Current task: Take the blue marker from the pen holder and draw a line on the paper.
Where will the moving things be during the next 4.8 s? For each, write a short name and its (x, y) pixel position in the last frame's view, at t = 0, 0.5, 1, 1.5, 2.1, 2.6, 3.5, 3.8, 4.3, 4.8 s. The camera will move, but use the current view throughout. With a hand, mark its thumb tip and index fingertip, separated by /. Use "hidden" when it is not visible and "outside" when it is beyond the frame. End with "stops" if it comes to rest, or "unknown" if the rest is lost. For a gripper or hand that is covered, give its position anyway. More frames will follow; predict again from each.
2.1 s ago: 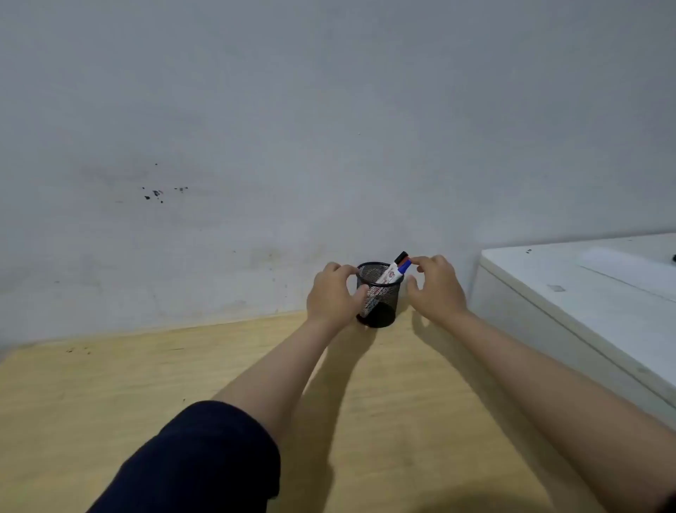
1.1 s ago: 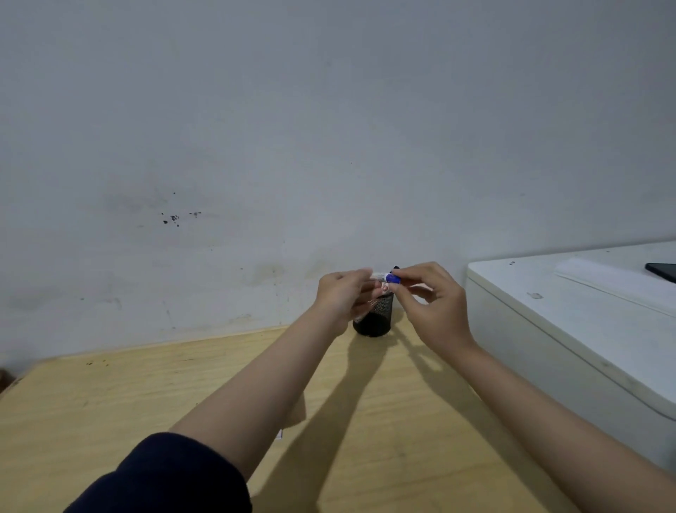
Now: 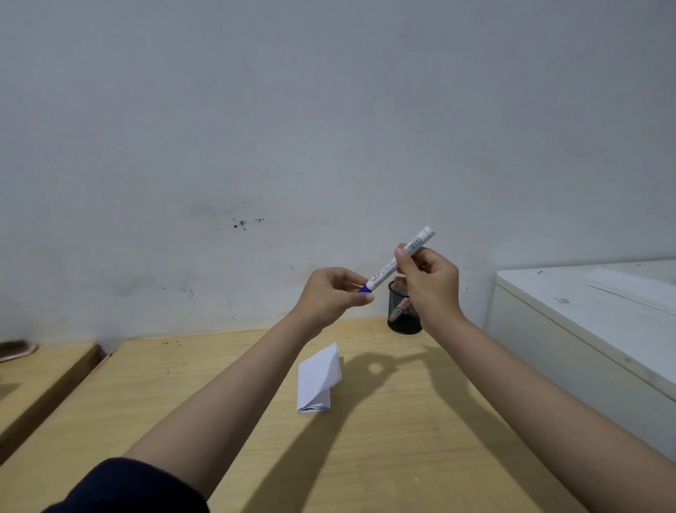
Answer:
blue whiteboard marker: (398, 260) (388, 264) (382, 292) (360, 316) (335, 341) (330, 343) (328, 344) (332, 344) (338, 336) (355, 319)
blue marker cap: (363, 290) (355, 297) (278, 338) (278, 354) (277, 355) (277, 355) (277, 355) (277, 355) (277, 351) (301, 323)
left hand: (372, 296)/(367, 286) (353, 302)/(356, 303) (273, 340)/(281, 332) (281, 360)/(271, 343) (307, 389)/(306, 385) (308, 389)/(306, 385) (307, 388)/(305, 385) (308, 390)/(304, 388) (285, 353)/(287, 352) (295, 326)/(298, 318)
right hand: (399, 249)/(394, 256) (376, 261)/(371, 271) (374, 287)/(370, 296) (339, 306)/(347, 312) (310, 343)/(318, 346) (305, 344)/(317, 352) (305, 352)/(316, 355) (307, 348)/(317, 353) (317, 335)/(319, 336) (326, 324)/(328, 318)

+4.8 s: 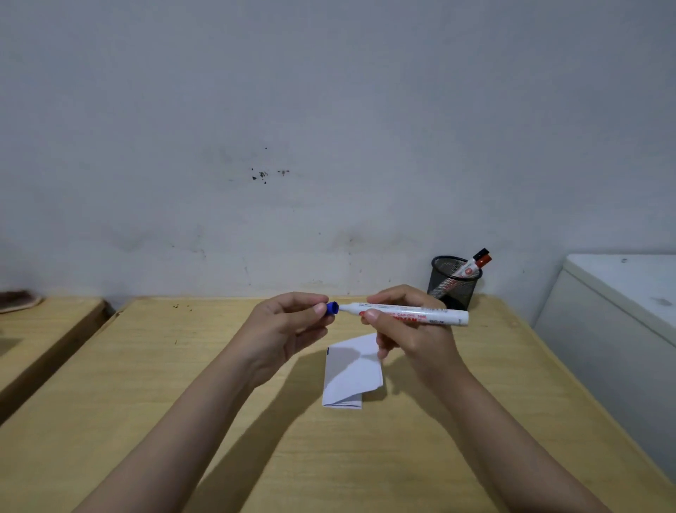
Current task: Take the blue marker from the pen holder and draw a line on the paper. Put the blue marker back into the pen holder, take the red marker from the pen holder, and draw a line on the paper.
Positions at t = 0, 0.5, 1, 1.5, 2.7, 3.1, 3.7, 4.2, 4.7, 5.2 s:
blue whiteboard marker: (405, 314) (418, 331) (418, 294) (424, 293) (459, 281) stops
red whiteboard marker: (463, 278) (463, 278) (463, 278) (463, 278) (463, 278) (459, 276) (457, 278) (435, 365) (447, 356) (440, 349)
blue marker cap: (331, 309) (346, 329) (357, 304) (403, 279) (484, 261) stops
red marker cap: (484, 261) (484, 261) (484, 261) (484, 261) (484, 261) (477, 257) (449, 302) (407, 430) (405, 409) (389, 395)
left hand: (323, 311)/(328, 303) (341, 330)/(346, 326) (355, 305)/(356, 298) (411, 276)/(413, 262) (452, 267)/(438, 259) (453, 266)/(437, 259) (459, 278)/(460, 285) (432, 394)/(428, 397) (421, 429)/(404, 415) (395, 415)/(386, 403)
right hand: (365, 315)/(368, 308) (369, 342)/(373, 328) (375, 318)/(385, 323) (425, 301)/(422, 280) (491, 249)/(492, 261) (482, 249)/(483, 258) (455, 298)/(457, 284) (439, 342)/(442, 376) (428, 355)/(424, 378) (420, 346)/(412, 361)

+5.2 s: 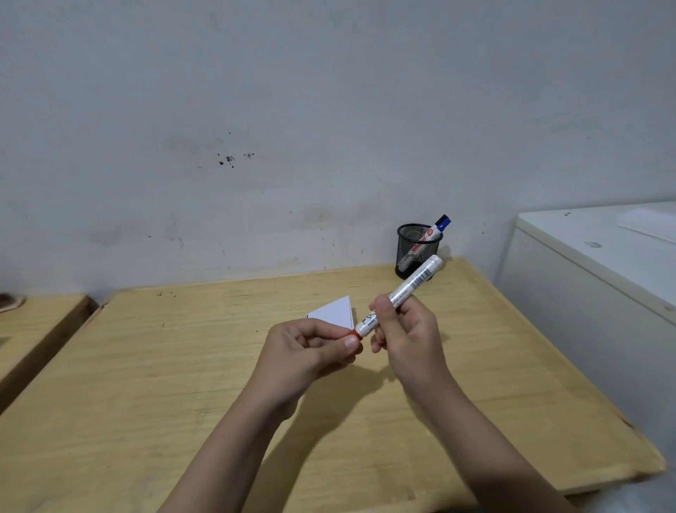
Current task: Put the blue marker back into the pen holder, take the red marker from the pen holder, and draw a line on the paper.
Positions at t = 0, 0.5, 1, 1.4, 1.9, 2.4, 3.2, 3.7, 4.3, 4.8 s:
red whiteboard marker: (398, 297) (410, 301) (377, 270) (342, 277) (341, 295) (340, 295) (339, 295) (350, 291) (356, 274) (393, 284)
red marker cap: (354, 336) (278, 319) (288, 305) (292, 303) (292, 303) (292, 303) (292, 303) (292, 303) (299, 299) (318, 276)
left hand: (356, 348)/(352, 343) (270, 316)/(282, 311) (292, 311)/(287, 301) (318, 340)/(308, 330) (319, 340)/(314, 336) (319, 341)/(313, 336) (319, 340)/(313, 336) (319, 341)/(313, 336) (296, 299)/(298, 295) (310, 279)/(314, 273)
right hand: (378, 294)/(372, 307) (395, 297)/(386, 312) (365, 270)/(362, 282) (318, 278)/(326, 281) (312, 295)/(328, 304) (319, 295)/(330, 304) (319, 301)/(329, 303) (326, 287)/(336, 295) (325, 269)/(336, 272) (353, 284)/(358, 280)

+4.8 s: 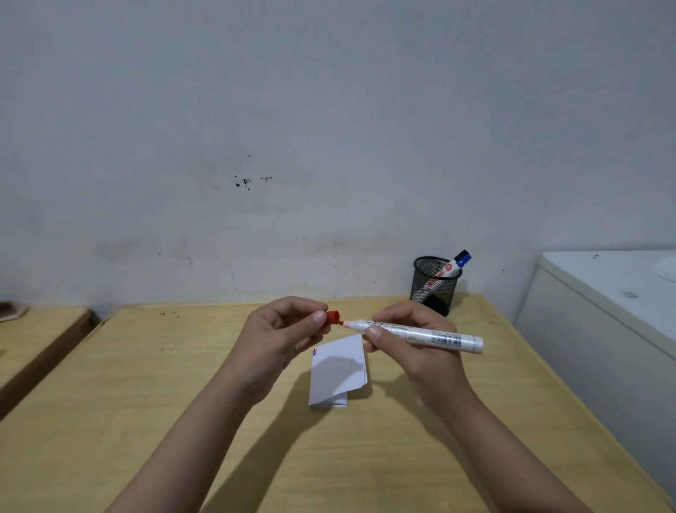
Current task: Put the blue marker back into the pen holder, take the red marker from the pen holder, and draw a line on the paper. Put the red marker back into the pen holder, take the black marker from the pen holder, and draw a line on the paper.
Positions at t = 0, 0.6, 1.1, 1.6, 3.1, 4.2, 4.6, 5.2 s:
red whiteboard marker: (414, 335) (418, 343) (419, 312) (438, 316) (443, 279) stops
black whiteboard marker: (441, 275) (441, 275) (441, 275) (441, 275) (442, 256) (381, 353) (411, 351) (446, 329)
red marker cap: (332, 317) (344, 344) (359, 320) (420, 294) (462, 260) stops
black marker cap: (462, 255) (462, 255) (462, 255) (462, 255) (461, 233) (340, 424) (352, 395) (347, 388)
left hand: (322, 320)/(327, 313) (336, 350)/(341, 335) (351, 322)/(355, 313) (432, 297)/(427, 279) (431, 265)/(418, 262) (370, 379)/(367, 362) (373, 408)/(359, 386) (342, 389)/(349, 395)
right hand: (369, 329)/(375, 325) (367, 359)/(370, 343) (377, 325)/(359, 341) (435, 315)/(433, 295) (449, 231)/(454, 240) (394, 324)/(385, 347) (379, 353)/(379, 356) (415, 329)/(410, 331)

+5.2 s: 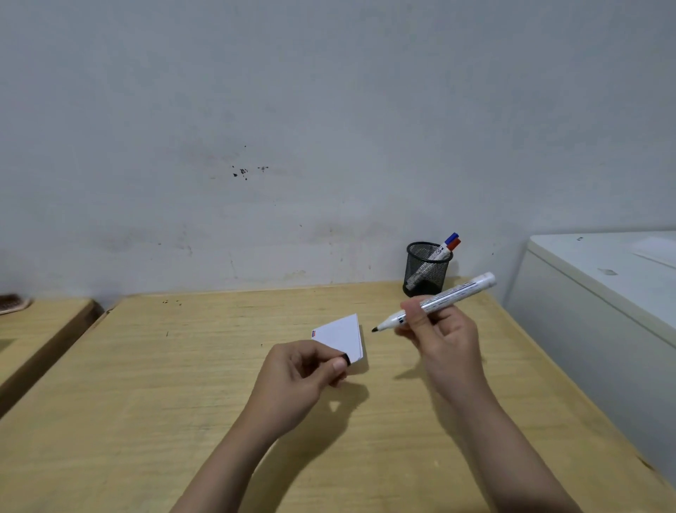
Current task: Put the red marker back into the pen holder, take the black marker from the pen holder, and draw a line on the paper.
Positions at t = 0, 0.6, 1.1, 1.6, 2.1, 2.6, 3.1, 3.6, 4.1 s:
black whiteboard marker: (435, 303) (410, 297) (351, 295) (343, 310) (345, 313) (343, 313) (355, 308) (364, 291) (410, 300)
black marker cap: (344, 360) (299, 317) (300, 317) (300, 317) (300, 317) (300, 317) (300, 317) (310, 304) (335, 300)
left hand: (341, 361)/(347, 366) (300, 324)/(302, 312) (316, 338)/(305, 335) (325, 352)/(317, 358) (322, 354)/(315, 362) (323, 354)/(315, 360) (312, 332)/(309, 333) (308, 304)/(306, 300) (330, 302)/(338, 294)
right hand: (407, 303)/(402, 306) (379, 298)/(383, 309) (322, 297)/(326, 300) (318, 320)/(321, 320) (322, 324)/(325, 326) (321, 326)/(325, 327) (331, 314)/(333, 315) (333, 294)/(335, 290) (360, 305)/(363, 299)

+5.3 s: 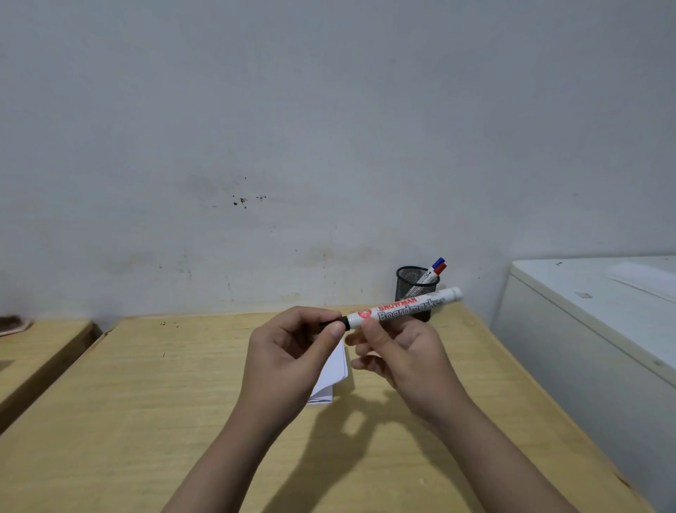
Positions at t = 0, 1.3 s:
black whiteboard marker: (400, 309) (429, 278)
black marker cap: (342, 324) (444, 260)
left hand: (345, 328)/(343, 323) (412, 274)/(403, 269)
right hand: (358, 321)/(348, 327) (434, 265)/(444, 253)

